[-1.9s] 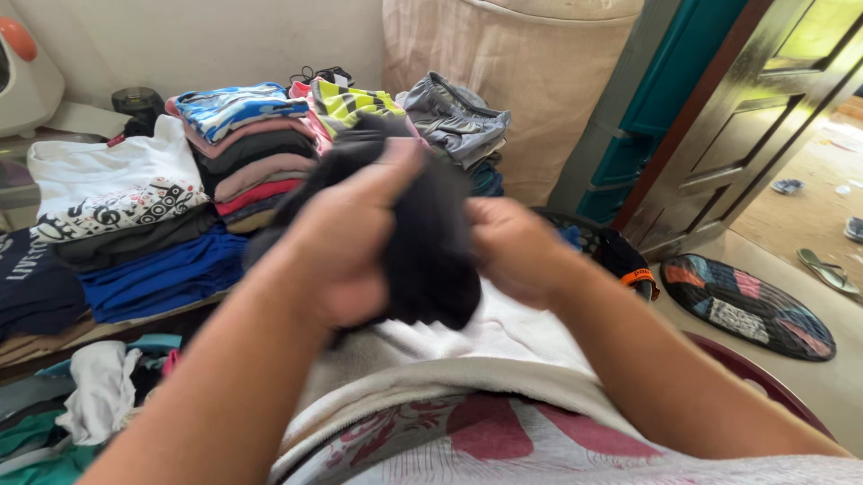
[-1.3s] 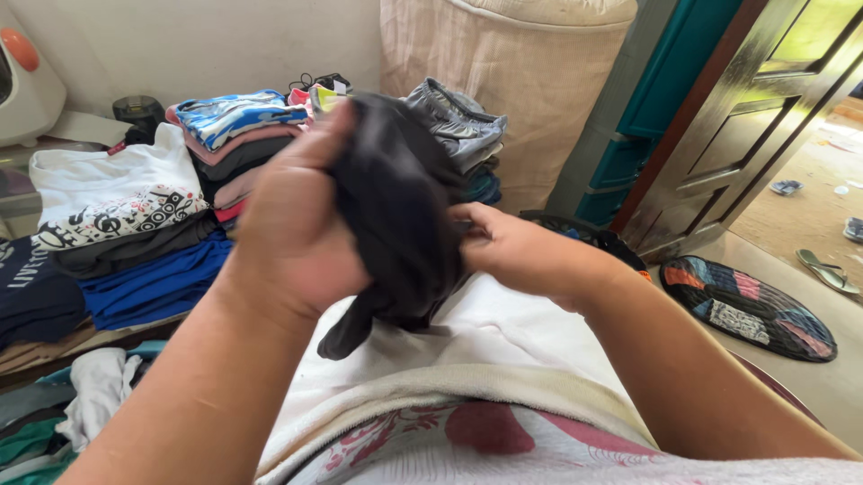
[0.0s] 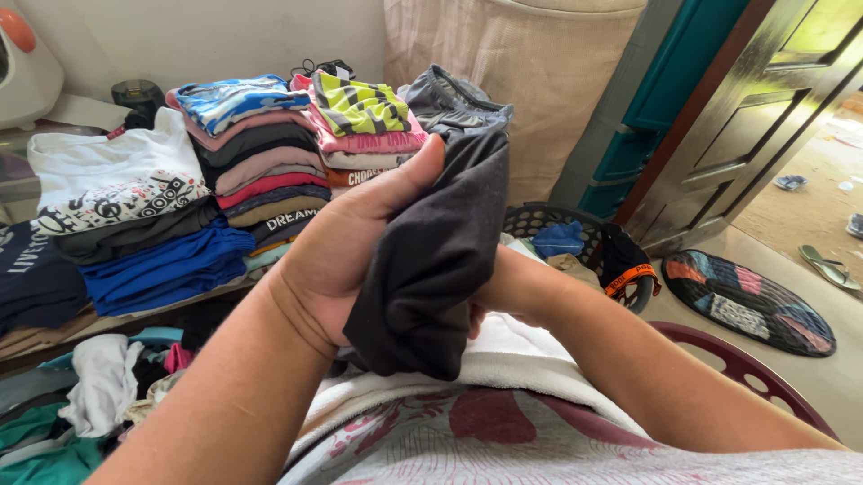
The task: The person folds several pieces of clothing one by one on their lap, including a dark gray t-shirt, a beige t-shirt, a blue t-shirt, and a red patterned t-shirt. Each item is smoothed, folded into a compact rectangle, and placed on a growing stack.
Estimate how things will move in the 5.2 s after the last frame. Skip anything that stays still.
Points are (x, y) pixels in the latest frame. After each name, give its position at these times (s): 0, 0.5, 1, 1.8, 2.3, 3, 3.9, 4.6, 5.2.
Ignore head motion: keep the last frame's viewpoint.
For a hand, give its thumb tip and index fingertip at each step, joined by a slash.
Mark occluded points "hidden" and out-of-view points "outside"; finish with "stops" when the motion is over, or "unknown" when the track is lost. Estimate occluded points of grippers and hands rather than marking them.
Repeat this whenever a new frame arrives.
dark gray t-shirt: (429, 263) (404, 260) (383, 281) (396, 235) (359, 152) (419, 272) (572, 253) (498, 259) (436, 227)
left hand: (431, 142)/(479, 197) (354, 142)/(421, 173) (328, 198)/(351, 203) (397, 172)/(412, 169) (227, 62)/(235, 69) (221, 210)/(253, 209) (437, 309)/(457, 274) (328, 188)/(328, 187) (304, 228)/(313, 224)
right hand: (431, 296)/(421, 290) (461, 272)/(470, 285) (507, 197)/(502, 201) (430, 225)/(448, 171) (542, 169)/(541, 150) (597, 237)/(595, 234) (677, 156)/(620, 165) (599, 332)/(619, 251) (572, 178)/(544, 170)

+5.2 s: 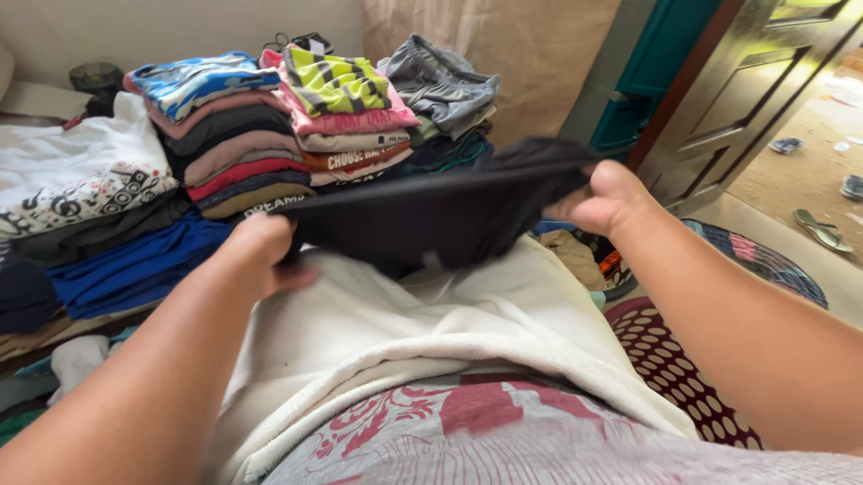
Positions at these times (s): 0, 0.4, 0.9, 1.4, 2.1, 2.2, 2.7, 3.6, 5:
dark gray t-shirt: (431, 216) (414, 176) (421, 281) (430, 158) (434, 273) (437, 287) (429, 279) (432, 205) (437, 262)
left hand: (293, 222)/(303, 218) (221, 127)/(194, 120) (176, 284)/(139, 280) (216, 141)/(220, 118) (136, 353)/(122, 338) (127, 357)/(123, 337) (173, 274)/(188, 250) (97, 143)/(108, 152) (233, 306)/(241, 316)
right hand: (572, 158)/(542, 151) (619, 148)/(610, 137) (640, 268)/(650, 262) (677, 56)/(629, 61) (765, 322)/(759, 297) (779, 347)/(760, 333) (734, 250)/(715, 251) (739, 154)/(736, 139) (641, 262)/(623, 242)

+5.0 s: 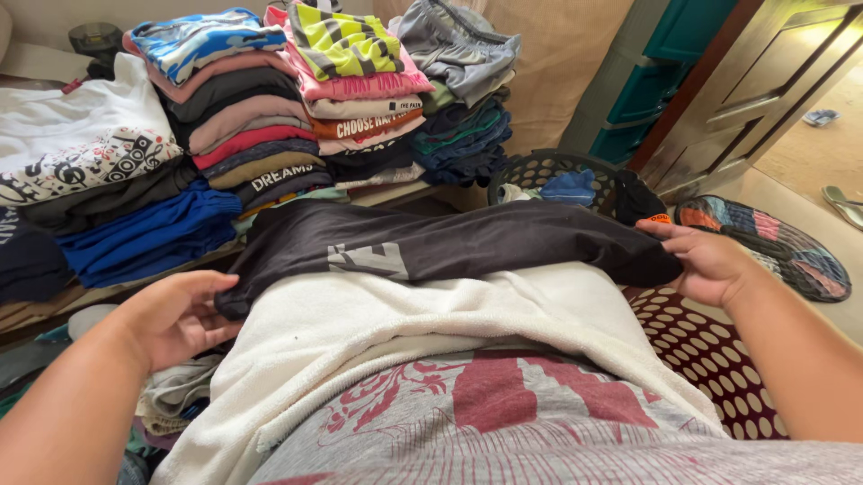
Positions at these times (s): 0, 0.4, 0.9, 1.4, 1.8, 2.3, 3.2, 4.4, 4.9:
dark gray t-shirt: (445, 240) (446, 230) (428, 170) (417, 275) (393, 286) (403, 269) (387, 290) (403, 285) (434, 289)
left hand: (232, 281)/(241, 290) (182, 217)/(189, 235) (113, 180)/(97, 172) (214, 310)/(197, 279) (286, 302)/(269, 274) (167, 268)/(217, 279) (280, 259)/(277, 277) (253, 276)/(232, 310) (282, 209)/(257, 223)
right hand: (660, 244)/(641, 222) (677, 215)/(672, 203) (773, 210)/(760, 198) (651, 306)/(637, 294) (398, 234)/(392, 232) (300, 342)/(291, 331) (364, 237)/(366, 200) (448, 232)/(454, 211) (574, 205)/(573, 223)

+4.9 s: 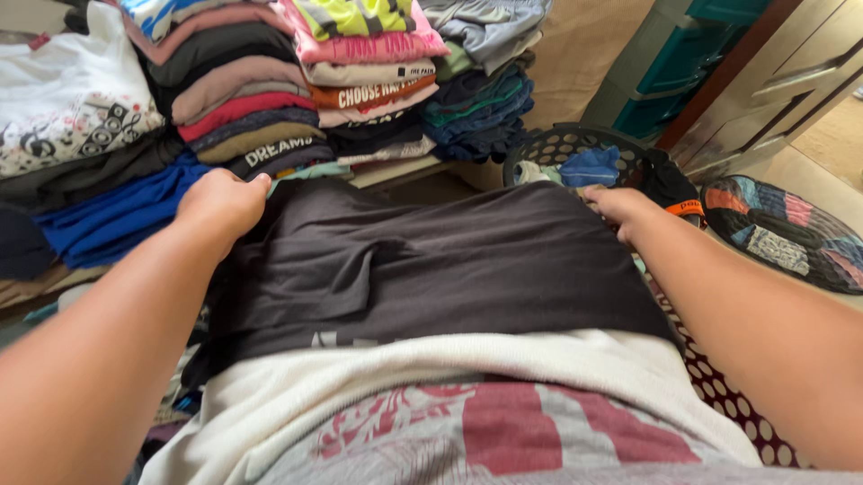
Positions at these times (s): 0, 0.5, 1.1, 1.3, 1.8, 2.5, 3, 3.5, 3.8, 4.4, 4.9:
dark gray t-shirt: (431, 269) (421, 254) (418, 248) (422, 272) (398, 274) (352, 265) (348, 268) (344, 256) (366, 281) (425, 270) (447, 272)
left hand: (269, 181)/(242, 195) (237, 123)/(219, 127) (167, 141)/(152, 100) (183, 273)/(190, 242) (236, 259)/(255, 257) (183, 233)/(186, 227) (235, 214)/(229, 233) (173, 167)/(168, 170) (210, 249)/(220, 229) (319, 210)/(315, 183) (377, 251)/(372, 239)
right hand: (583, 187)/(581, 206) (609, 169)/(592, 171) (713, 186)/(724, 154) (731, 284)/(706, 256) (400, 209)/(396, 202) (320, 195)/(331, 197) (323, 198)/(336, 199) (330, 163)/(338, 173) (308, 218)/(319, 191) (564, 221)/(570, 211) (706, 270)/(690, 254)

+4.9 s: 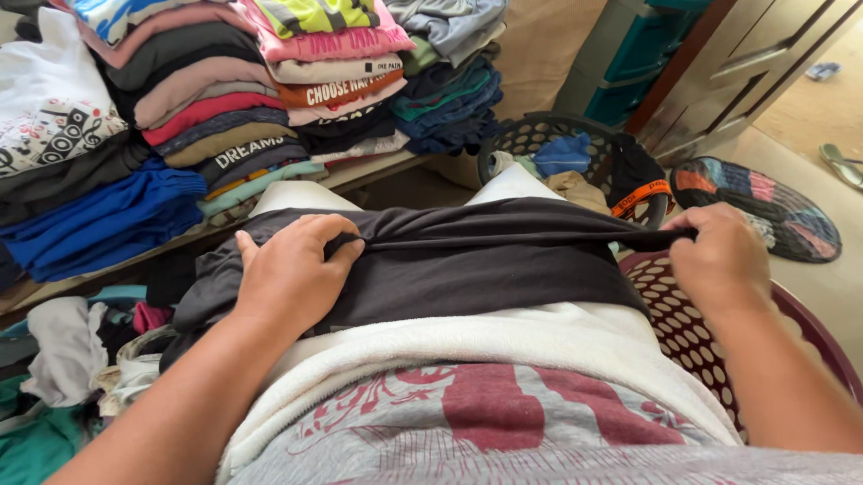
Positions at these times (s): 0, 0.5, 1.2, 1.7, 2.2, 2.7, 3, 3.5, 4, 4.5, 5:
dark gray t-shirt: (431, 267) (426, 267) (420, 269) (417, 265) (414, 265) (427, 266) (422, 266) (382, 270) (390, 272) (319, 237) (209, 289)
left hand: (360, 249)/(354, 237) (378, 270)/(359, 225) (374, 269)/(356, 232) (359, 277)/(361, 235) (359, 274)/(360, 235) (358, 275)/(357, 234) (353, 264)/(347, 216) (423, 218)/(434, 210) (345, 227)/(341, 183) (430, 294)/(355, 215) (259, 269)/(282, 255)
right hand: (677, 248)/(662, 234) (665, 245)/(603, 292) (652, 241)/(640, 242) (634, 256)/(619, 267) (609, 274)/(583, 296) (656, 255)/(667, 247) (640, 226)/(650, 198) (430, 222)/(431, 192) (510, 264)/(543, 248) (442, 110)/(413, 109) (220, 189)/(230, 171)

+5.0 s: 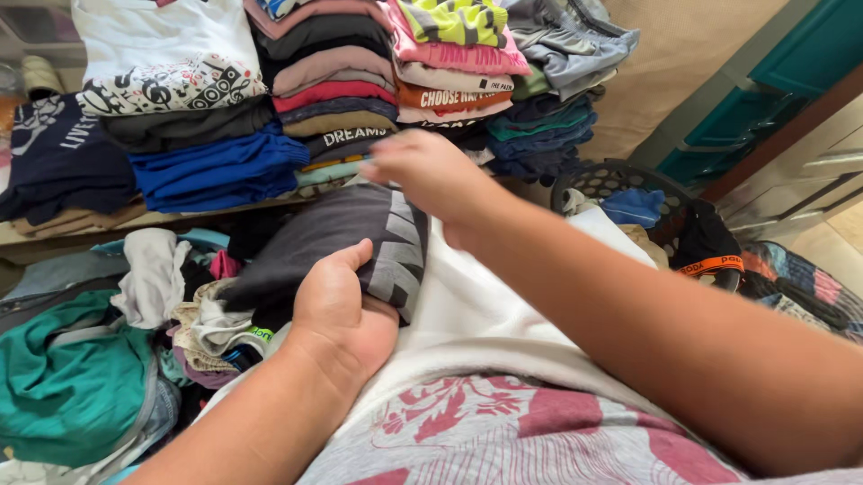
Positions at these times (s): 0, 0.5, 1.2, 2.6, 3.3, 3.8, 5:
dark gray t-shirt: (344, 249) (365, 184) (390, 240) (443, 13) (458, 17) stops
beige t-shirt: (646, 244) (646, 244) (646, 244) (646, 244) (646, 244) (625, 250) (539, 146)
left hand: (368, 242)/(387, 234) (347, 191)/(394, 180) (343, 210)/(356, 232) (410, 30)/(403, 31) (480, 166)/(461, 171) (486, 242)/(482, 233) (494, 177)/(504, 162)
right hand: (361, 163)/(367, 149) (408, 127)/(384, 132) (408, 271)/(414, 249) (484, 30)/(502, 14) (572, 178)/(573, 183) (607, 300)/(614, 307) (498, 183)/(508, 162)

